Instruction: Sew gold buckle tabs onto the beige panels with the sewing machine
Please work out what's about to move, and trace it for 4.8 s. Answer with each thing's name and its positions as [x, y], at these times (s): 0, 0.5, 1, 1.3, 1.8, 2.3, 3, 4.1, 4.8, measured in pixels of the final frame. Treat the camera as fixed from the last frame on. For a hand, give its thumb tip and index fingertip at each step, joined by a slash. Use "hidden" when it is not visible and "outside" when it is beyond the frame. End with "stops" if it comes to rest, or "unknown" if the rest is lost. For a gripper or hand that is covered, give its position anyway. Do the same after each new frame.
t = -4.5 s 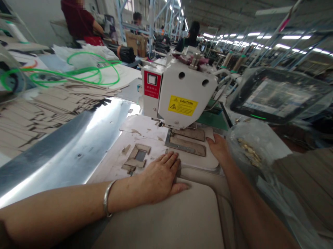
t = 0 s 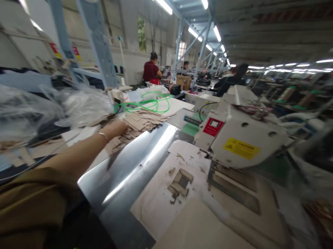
narrow beige tab strip: hidden hidden hidden [204, 174] [255, 208] [256, 196] [257, 203] [240, 184] [243, 185]
gold buckle: hidden [322, 237] outside outside [281, 213] [262, 202] hidden hidden hidden

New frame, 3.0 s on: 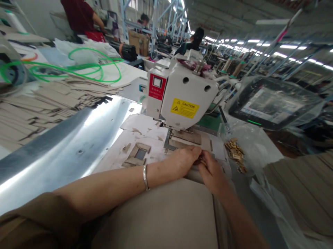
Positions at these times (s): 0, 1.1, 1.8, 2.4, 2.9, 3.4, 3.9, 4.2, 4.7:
narrow beige tab strip: [199, 154] [191, 143] [192, 144] [197, 145] stops
left hand: [193, 159]/[198, 158] [191, 159]/[184, 140] [190, 158]/[184, 148] [197, 159]/[194, 147] stops
right hand: [199, 161]/[194, 155] [195, 142]/[199, 144] [196, 143]/[204, 146] [199, 146]/[207, 149] [200, 146]/[205, 149] [201, 144]/[206, 144] [201, 144]/[205, 143] [202, 145]/[205, 144] [199, 147]/[203, 147]

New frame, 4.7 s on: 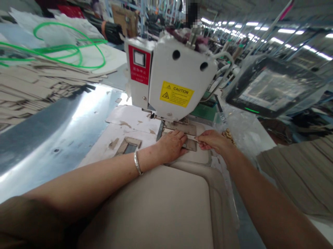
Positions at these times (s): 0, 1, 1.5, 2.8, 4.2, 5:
stack of large beige panels: [156, 211] [156, 211] [156, 211] [156, 211] [145, 208] [138, 224]
narrow beige tab strip: [190, 137] [185, 136] [182, 136] [167, 128] [184, 133] [187, 133]
gold buckle: [198, 140] [198, 141] [196, 140] [181, 133] [200, 136] hidden
left hand: [188, 150]/[186, 139] [174, 150]/[172, 138] [172, 148]/[169, 138] [156, 137]/[154, 129] [167, 169]/[162, 166] [168, 182]/[167, 179]
right hand: [194, 139]/[198, 138] [197, 139]/[198, 139] [195, 138]/[196, 140] [179, 131]/[179, 132] [200, 136]/[202, 138] [204, 133]/[203, 136]

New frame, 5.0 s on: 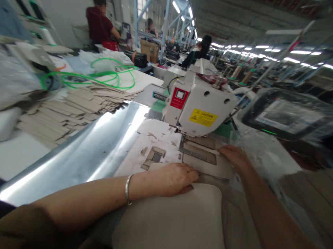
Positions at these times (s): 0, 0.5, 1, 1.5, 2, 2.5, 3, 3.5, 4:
beige panel: [207, 160] [241, 177] hidden hidden hidden hidden hidden hidden hidden
beige panel: hidden hidden hidden [233, 181] [206, 156] stops
stack of large beige panels: [172, 221] [168, 216] [184, 224] [169, 220] [177, 209] stops
left hand: [192, 190]/[192, 187] [190, 174]/[191, 175] [208, 184]/[207, 184] [203, 202]/[205, 185] [198, 194]/[190, 171] [197, 192]/[189, 170] [196, 185]/[189, 172] [199, 184]/[193, 173] [196, 182]/[193, 174]
right hand: [221, 150]/[220, 152] [272, 180]/[274, 184] [257, 245]/[249, 221] [249, 176]/[244, 173] [219, 154]/[217, 150] unknown

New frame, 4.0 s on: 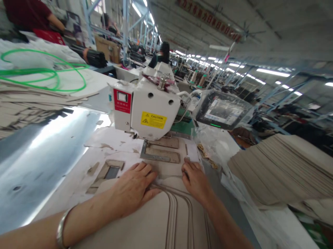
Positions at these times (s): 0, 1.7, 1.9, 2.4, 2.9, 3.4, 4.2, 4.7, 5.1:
narrow beige tab strip: hidden hidden hidden hidden [21, 117] [177, 166] [175, 159] [170, 151] [171, 152]
gold buckle: hidden hidden hidden hidden [186, 165] [181, 169] [180, 161] [179, 158] [179, 157]
left hand: [159, 188]/[157, 180] [152, 197]/[149, 185] [127, 179]/[123, 174] outside [16, 123]/[22, 122] [167, 168]/[171, 164] [171, 171]/[173, 154] [169, 167]/[167, 149] [168, 165]/[168, 151]

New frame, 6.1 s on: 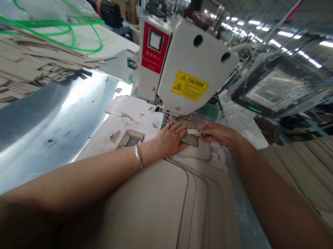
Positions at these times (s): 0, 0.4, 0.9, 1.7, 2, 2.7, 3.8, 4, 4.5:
narrow beige tab strip: [193, 131] [193, 133] [192, 133] [188, 132] [188, 132] [178, 128] [172, 123] [178, 125] [186, 128]
gold buckle: [202, 134] [202, 135] [200, 136] [200, 137] [200, 137] [191, 133] [186, 129] [194, 132] [201, 135]
right hand: [198, 132]/[202, 132] [197, 133]/[202, 131] [196, 135]/[200, 135] [198, 134]/[200, 136] [198, 135]/[200, 137] [188, 132]/[191, 134] [184, 127]/[184, 129] [190, 129]/[192, 131] [198, 132]/[199, 133]

